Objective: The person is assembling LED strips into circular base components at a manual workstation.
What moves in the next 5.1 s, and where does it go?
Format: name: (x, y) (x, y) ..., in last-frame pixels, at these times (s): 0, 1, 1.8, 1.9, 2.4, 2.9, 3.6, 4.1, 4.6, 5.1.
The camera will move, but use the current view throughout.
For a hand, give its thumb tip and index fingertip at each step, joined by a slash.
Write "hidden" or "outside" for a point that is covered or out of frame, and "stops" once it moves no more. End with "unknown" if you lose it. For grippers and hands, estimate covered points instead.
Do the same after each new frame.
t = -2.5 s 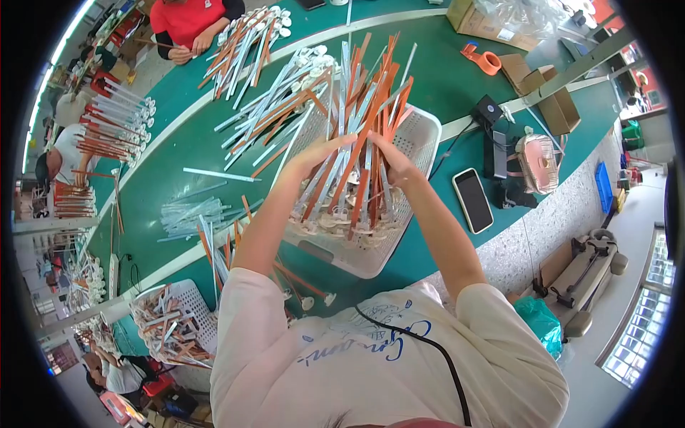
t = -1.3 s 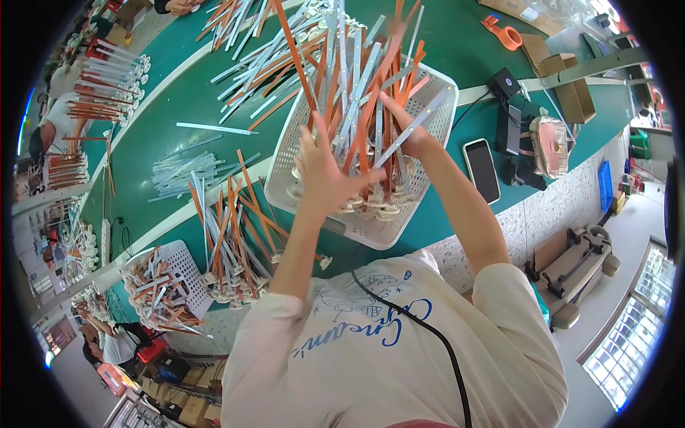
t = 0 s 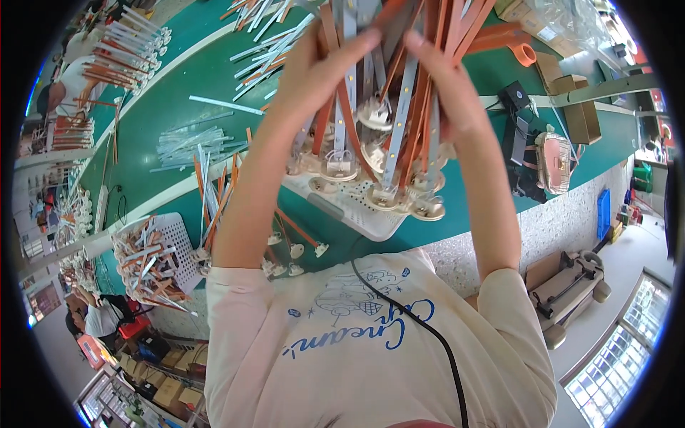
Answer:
bundle of LED strips with round bases: (380, 80) (301, 191) (303, 154) (302, 154) (309, 171) (337, 168) (332, 165) stops
LED strip with round base: hidden hidden hidden hidden hidden hidden hidden hidden (354, 225) (366, 160)
left hand: (365, 40)/(349, 29) (281, 198)/(278, 190) (289, 144)/(290, 151) (290, 147)/(292, 152) (301, 169)/(295, 169) (332, 162)/(317, 152) (291, 193)/(293, 191) (280, 198)/(289, 204) (277, 188)/(274, 183) (353, 230)/(357, 203)
right hand: (404, 32)/(390, 34) (296, 198)/(302, 185) (303, 134)/(302, 142) (301, 138)/(301, 143) (311, 167)/(313, 162) (346, 142)/(352, 130) (372, 79)/(365, 70) (401, 69)/(387, 61) (377, 227)/(365, 215) (361, 273)/(350, 271)

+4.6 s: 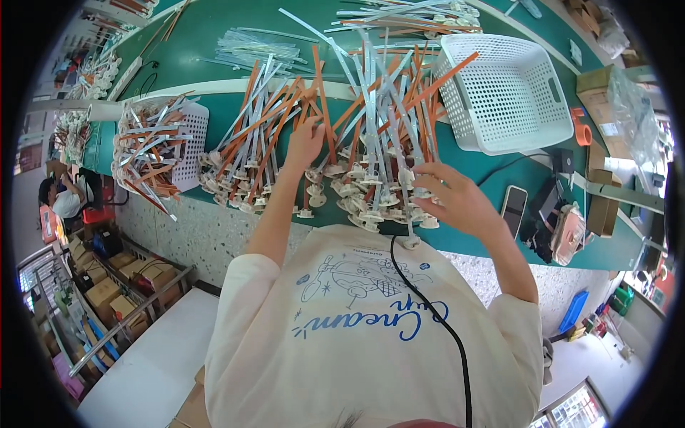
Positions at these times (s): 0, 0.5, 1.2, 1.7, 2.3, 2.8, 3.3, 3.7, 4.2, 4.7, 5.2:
LED strip with round base: (405, 193) (441, 140) (292, 92) (367, 77) (339, 81) (440, 84) (533, 86) (477, 82) hidden hidden hidden
LED strip with round base: hidden hidden (438, 159) (469, 167) (513, 77) (494, 58) hidden hidden hidden hidden hidden
LED strip with round base: (426, 93) (426, 93) (426, 93) (426, 93) (426, 93) (426, 93) (426, 93) (420, 97) (353, 72) (498, 77) (507, 89)
left hand: (325, 130)/(322, 124) (406, 196)/(417, 174) (311, 141)/(328, 148) (369, 146)/(391, 148) (352, 139)/(371, 143) (428, 124)/(442, 140) (422, 108)/(428, 88) (385, 132)/(385, 113) (377, 106)/(376, 104) (389, 133)/(388, 114) (351, 136)/(356, 125)
right hand: (424, 205)/(422, 188) (384, 245)/(376, 237) (417, 176)/(418, 177) (480, 188)/(477, 175) (528, 71)/(518, 70) (504, 99)/(492, 94) (528, 77)/(519, 79) (474, 71)/(472, 78) (430, 123)/(430, 119) (460, 113)/(450, 110) (463, 93)/(461, 94)

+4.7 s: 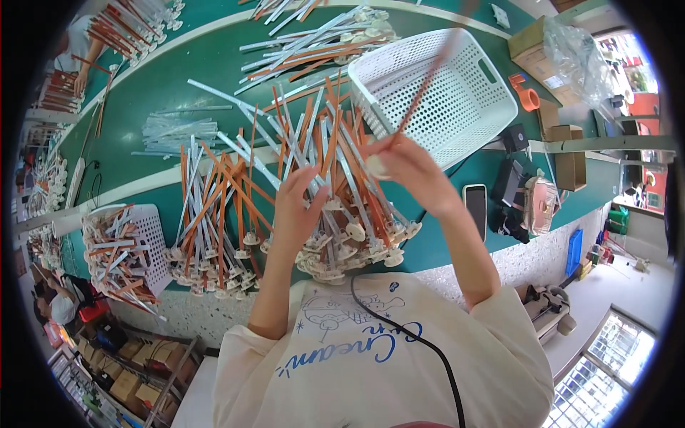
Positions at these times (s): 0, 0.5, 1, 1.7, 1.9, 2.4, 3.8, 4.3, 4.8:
LED strip with round base: (422, 91) (440, 86) (410, 89) stops
LED strip with round base: hidden hidden hidden (373, 157) (461, 178) (419, 103) (417, 93) (417, 93) hidden
LED strip with round base: hidden hidden hidden (398, 202) (398, 202) (398, 202) (437, 216) (433, 110) (430, 106)
left hand: (323, 188)/(317, 168) (288, 203)/(289, 189) (287, 207)/(285, 193) (282, 209)/(280, 195) (281, 209)/(279, 196) (273, 210)/(271, 196) (280, 209)/(277, 194) (280, 210)/(279, 196) (281, 215)/(279, 200)
right hand: (388, 152)/(376, 149) (393, 108)/(391, 109) (391, 140)/(394, 129) (402, 204)/(406, 199) (457, 207)/(455, 204) (411, 97)/(414, 99) (493, 240)/(491, 231) (429, 103)/(430, 104) (397, 131)/(406, 123)

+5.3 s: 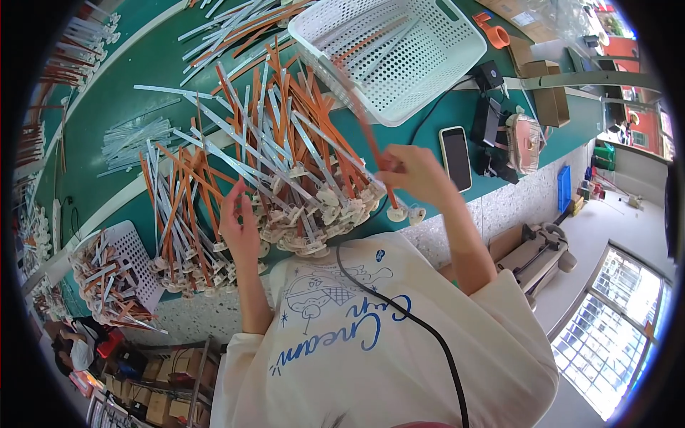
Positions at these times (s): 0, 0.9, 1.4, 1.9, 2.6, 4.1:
LED strip with round base: (366, 128) (370, 34) (370, 39) (370, 39) hidden hidden
LED strip with round base: (369, 178) (369, 178) (369, 153) (427, 21) (378, 41) (390, 47)
right hand: (382, 174)/(390, 166) (381, 23)/(375, 34) (388, 177)/(392, 172) (415, 27)/(401, 27) (368, 40)/(364, 41) (336, 160)/(344, 152)

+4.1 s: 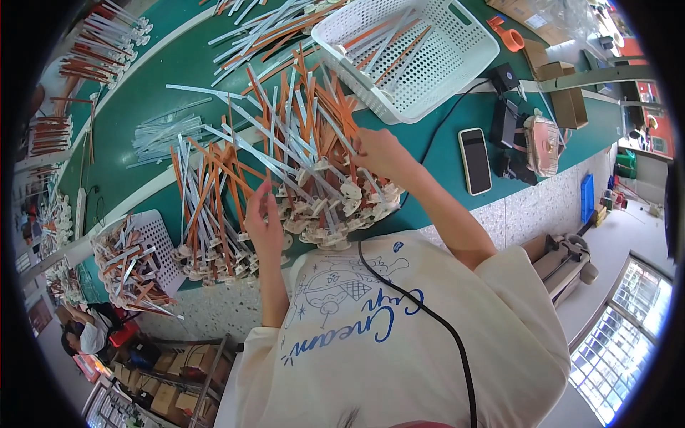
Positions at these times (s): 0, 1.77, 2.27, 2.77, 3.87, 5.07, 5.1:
LED strip with round base: (353, 150) (597, 91) (436, 31) (403, 61) hidden hidden hidden
LED strip with round base: hidden hidden hidden hidden hidden (444, 63) (432, 53)
left hand: (271, 196)/(265, 183) outside (276, 232)/(277, 226) (260, 219)/(255, 212) (252, 217)/(246, 211) (261, 217)/(256, 211) (262, 216)/(257, 210)
right hand: (356, 159)/(364, 151) (579, 94)/(587, 75) (434, 34)/(432, 32) (317, 128)/(327, 121) (404, 49)/(398, 51) (430, 64)/(427, 64) (419, 50)/(418, 52)

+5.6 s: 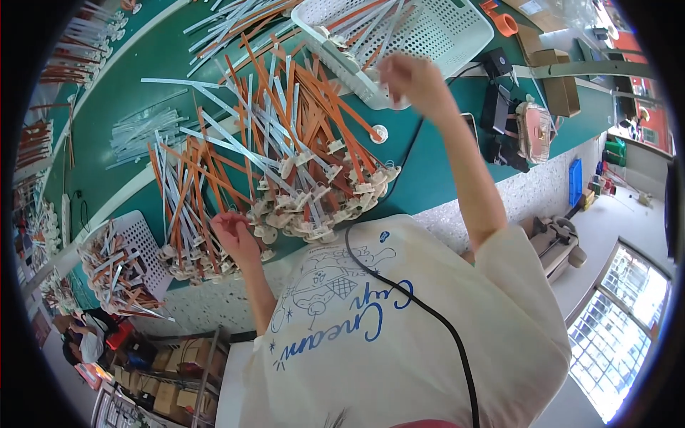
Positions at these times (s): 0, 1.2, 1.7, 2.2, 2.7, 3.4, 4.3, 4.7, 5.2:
LED strip with round base: hidden (398, 5) (380, 18) (380, 18) hidden hidden hidden hidden hidden
LED strip with round base: (340, 105) (340, 105) (340, 105) (365, 98) (514, 173) (508, 256) (513, 262) (513, 270) (518, 247)
left hand: (238, 221)/(231, 215) (241, 219)/(233, 215) (246, 215)/(239, 208) (243, 219)/(237, 213) (373, 219)/(372, 169) (382, 251)/(359, 217) (383, 255)/(353, 251) (374, 254)/(349, 272) (380, 236)/(350, 209)
right hand: (377, 78)/(377, 75) (382, 10)/(373, 9) (368, 92)/(370, 83) (421, 153)/(424, 153) (441, 201)/(427, 194) (441, 253)/(435, 230) (435, 253)/(452, 237) (426, 255)/(449, 247) (431, 221)/(451, 208)

